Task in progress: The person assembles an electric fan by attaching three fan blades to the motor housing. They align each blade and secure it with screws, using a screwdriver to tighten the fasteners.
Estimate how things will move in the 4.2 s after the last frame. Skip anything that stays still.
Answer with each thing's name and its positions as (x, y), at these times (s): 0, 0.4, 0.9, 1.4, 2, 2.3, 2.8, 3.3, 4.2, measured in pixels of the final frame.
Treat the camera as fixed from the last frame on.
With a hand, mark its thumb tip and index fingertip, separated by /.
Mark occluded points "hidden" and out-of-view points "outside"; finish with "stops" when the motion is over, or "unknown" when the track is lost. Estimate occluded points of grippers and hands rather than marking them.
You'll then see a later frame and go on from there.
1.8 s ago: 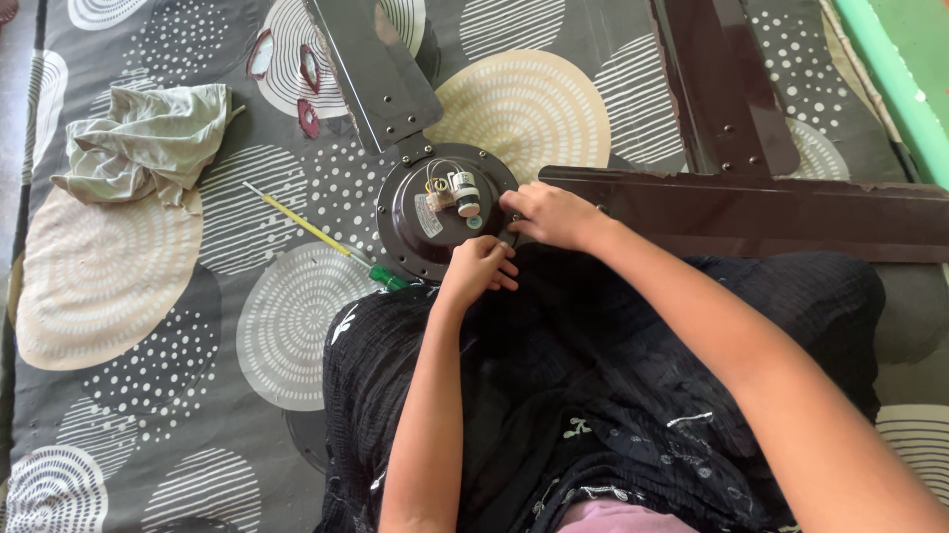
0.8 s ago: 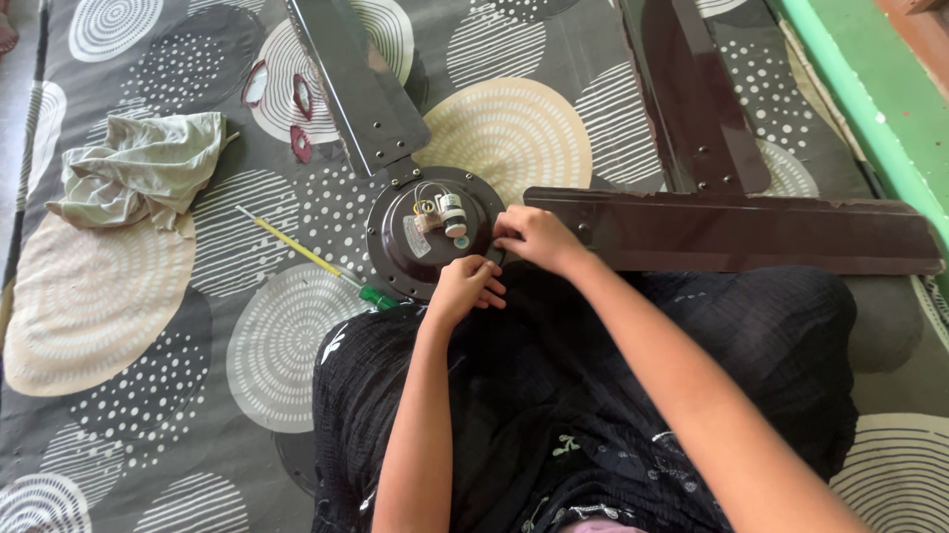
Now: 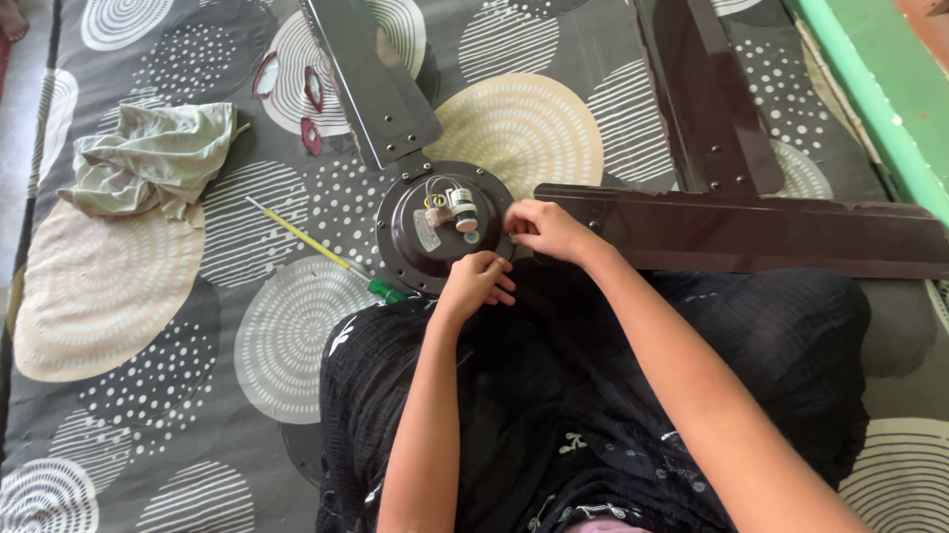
left hand: (501, 259)/(507, 269) (471, 241)/(488, 252) (378, 243)/(386, 240) (384, 245)/(395, 242) (382, 246)/(395, 244) (374, 243)/(393, 242) (379, 235)/(391, 248) (376, 244)/(387, 241) (422, 268)/(427, 266)
right hand: (507, 244)/(509, 227) (507, 243)/(507, 232) (497, 239)/(506, 231) (498, 213)/(508, 208) (501, 230)/(502, 218) (503, 240)/(503, 232) (497, 239)/(506, 230) (677, 245)/(744, 260) (647, 158)/(683, 123)

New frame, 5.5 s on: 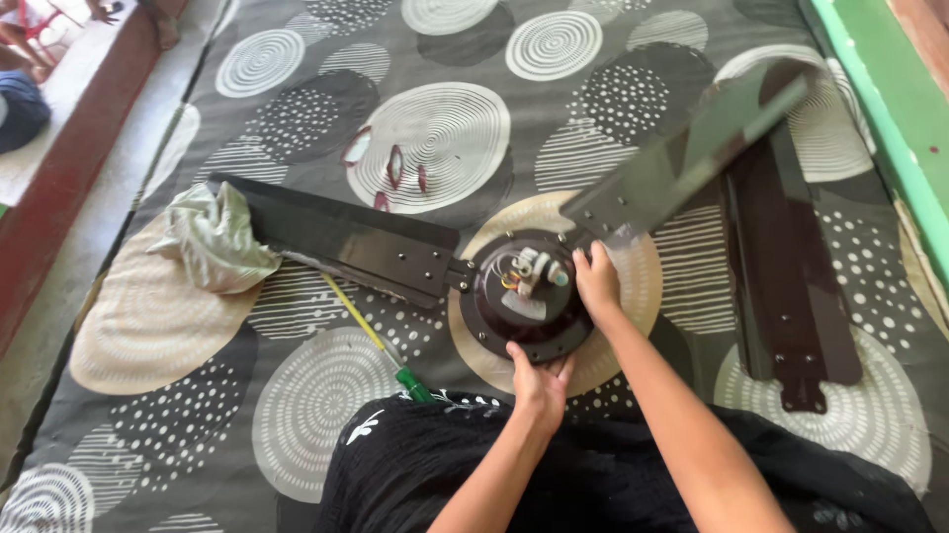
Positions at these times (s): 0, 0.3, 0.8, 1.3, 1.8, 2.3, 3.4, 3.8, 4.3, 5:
dark brown ceiling fan motor with attached blades: (526, 293) (536, 275) (535, 269) (550, 260) stops
left hand: (509, 345)/(537, 334) (528, 321)/(565, 321) (533, 320)/(565, 340) (621, 351)/(644, 363) outside outside outside outside outside outside

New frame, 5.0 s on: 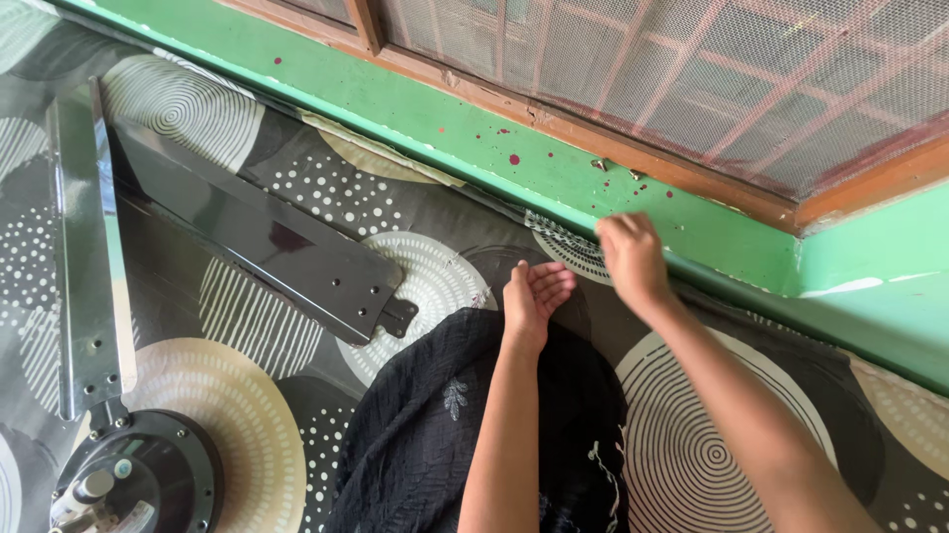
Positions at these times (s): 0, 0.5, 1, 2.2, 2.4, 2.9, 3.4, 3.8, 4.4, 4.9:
small metal screws: (543, 292) (533, 303) (532, 302) (535, 303) (537, 303) (542, 299) (539, 300) (505, 319) (303, 528) outside
left hand: (521, 266)/(557, 271) (524, 265)/(533, 290) (521, 265)/(535, 288) (526, 266)/(536, 294) (526, 267)/(542, 291) (536, 268)/(553, 282) (533, 266)/(533, 297) (492, 290)/(497, 323) outside outside
right hand: (598, 244)/(592, 233) (565, 229)/(566, 211) (565, 226)/(582, 203) (633, 179)/(646, 190) (626, 179)/(637, 187) (549, 307)/(555, 291) (617, 176)/(622, 184) (548, 211)/(555, 213) (325, 512)/(315, 483) (519, 328)/(543, 324)

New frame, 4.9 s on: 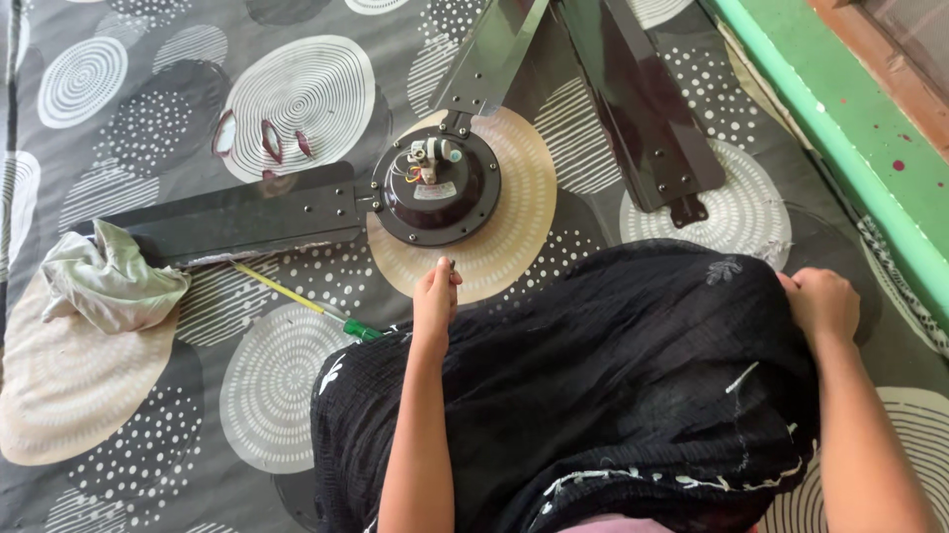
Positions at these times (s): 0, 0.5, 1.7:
small metal screws: (443, 284) (409, 281) (398, 285)
left hand: (442, 259)/(456, 282) (398, 256)/(407, 256) (381, 257)/(393, 258)
right hand: (772, 273)/(794, 287) (775, 204)/(805, 221) (591, 206)/(587, 207)

